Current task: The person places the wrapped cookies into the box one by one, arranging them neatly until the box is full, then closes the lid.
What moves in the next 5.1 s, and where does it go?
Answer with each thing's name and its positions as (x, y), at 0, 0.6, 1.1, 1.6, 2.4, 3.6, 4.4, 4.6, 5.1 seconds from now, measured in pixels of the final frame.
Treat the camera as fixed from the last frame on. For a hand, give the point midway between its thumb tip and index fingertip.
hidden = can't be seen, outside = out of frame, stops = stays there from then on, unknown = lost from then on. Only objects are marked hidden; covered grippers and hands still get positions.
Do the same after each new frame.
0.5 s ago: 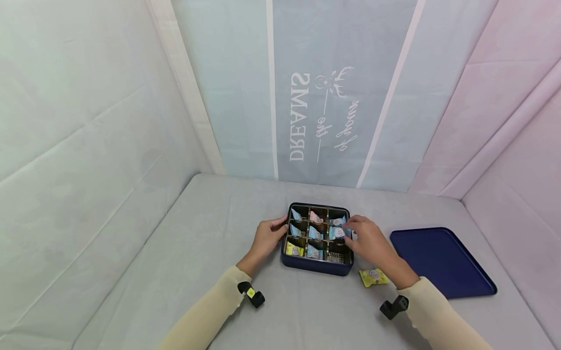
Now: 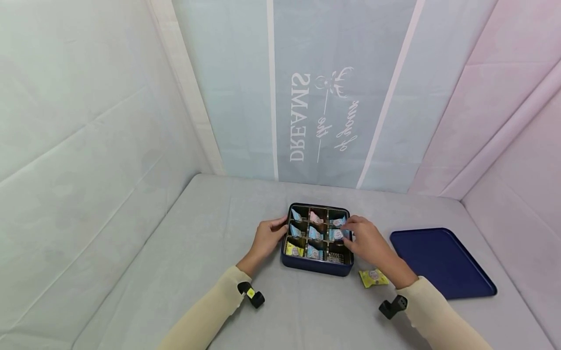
right hand: (347, 237) (345, 237) (345, 237) (346, 238) (356, 242) (368, 263) (371, 270) (374, 272) (377, 278)

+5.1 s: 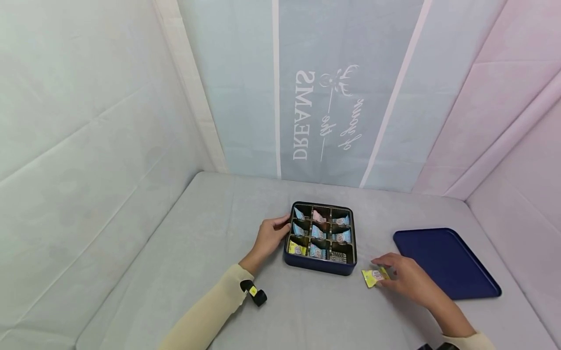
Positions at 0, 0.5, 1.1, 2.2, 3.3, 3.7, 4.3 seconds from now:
yellow wrapped cookie: (376, 276) (376, 278) (375, 278) (374, 275) (374, 263) (372, 257) (367, 251)
right hand: (381, 278) (383, 284) (383, 286) (382, 284) (384, 271) (381, 264) (377, 257)

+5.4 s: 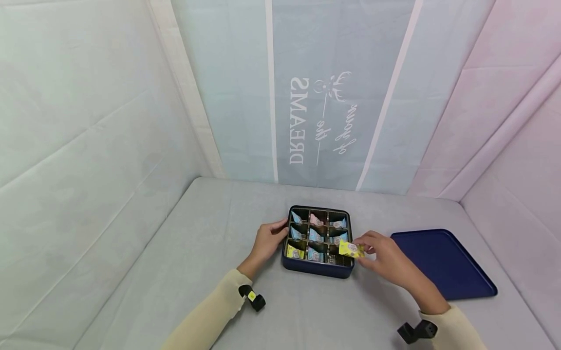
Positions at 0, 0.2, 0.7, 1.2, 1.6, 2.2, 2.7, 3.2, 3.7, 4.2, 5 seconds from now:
yellow wrapped cookie: (352, 250) (350, 250) (346, 252) (345, 253) (343, 254) stops
left hand: (292, 225) (292, 224) (293, 225) (293, 225) (293, 225) (293, 225) (293, 224) (292, 224) (308, 216) (371, 232) (407, 266)
right hand: (361, 255) (359, 255) (355, 256) (353, 258) (350, 259) (348, 259) (347, 257) (347, 257) (370, 244) (405, 235) (456, 234)

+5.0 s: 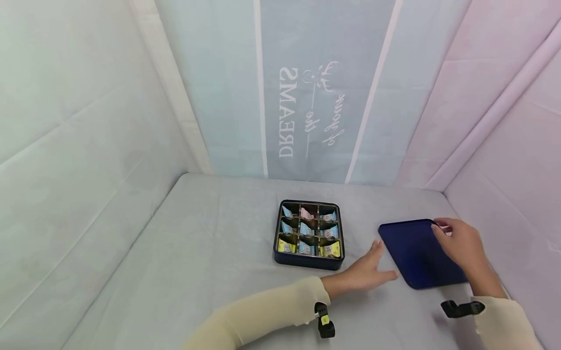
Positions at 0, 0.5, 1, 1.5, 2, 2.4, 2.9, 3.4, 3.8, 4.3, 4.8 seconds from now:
dark blue square tin lid: (427, 253) (427, 253) (423, 253) (423, 257) (425, 260) (427, 254) (426, 239) (422, 224) (420, 215) (413, 210) (404, 210)
left hand: (397, 257) (401, 268) (408, 270) (407, 270) (404, 268) (406, 261) (401, 242) (393, 228) (383, 218) (372, 210) (359, 206)
right hand: (443, 224) (462, 238) (457, 242) (462, 249) (466, 255) (467, 248) (471, 236) (473, 221) (469, 214) (460, 217) (449, 219)

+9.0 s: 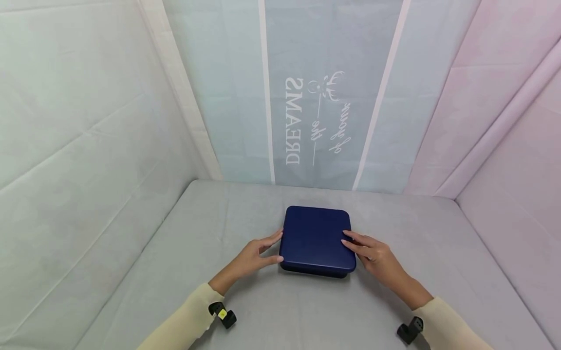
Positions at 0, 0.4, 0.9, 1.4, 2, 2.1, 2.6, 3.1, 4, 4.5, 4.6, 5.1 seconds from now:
right hand: (353, 248) (353, 248) (353, 250) (353, 250) (361, 218) (358, 217) (349, 215) stops

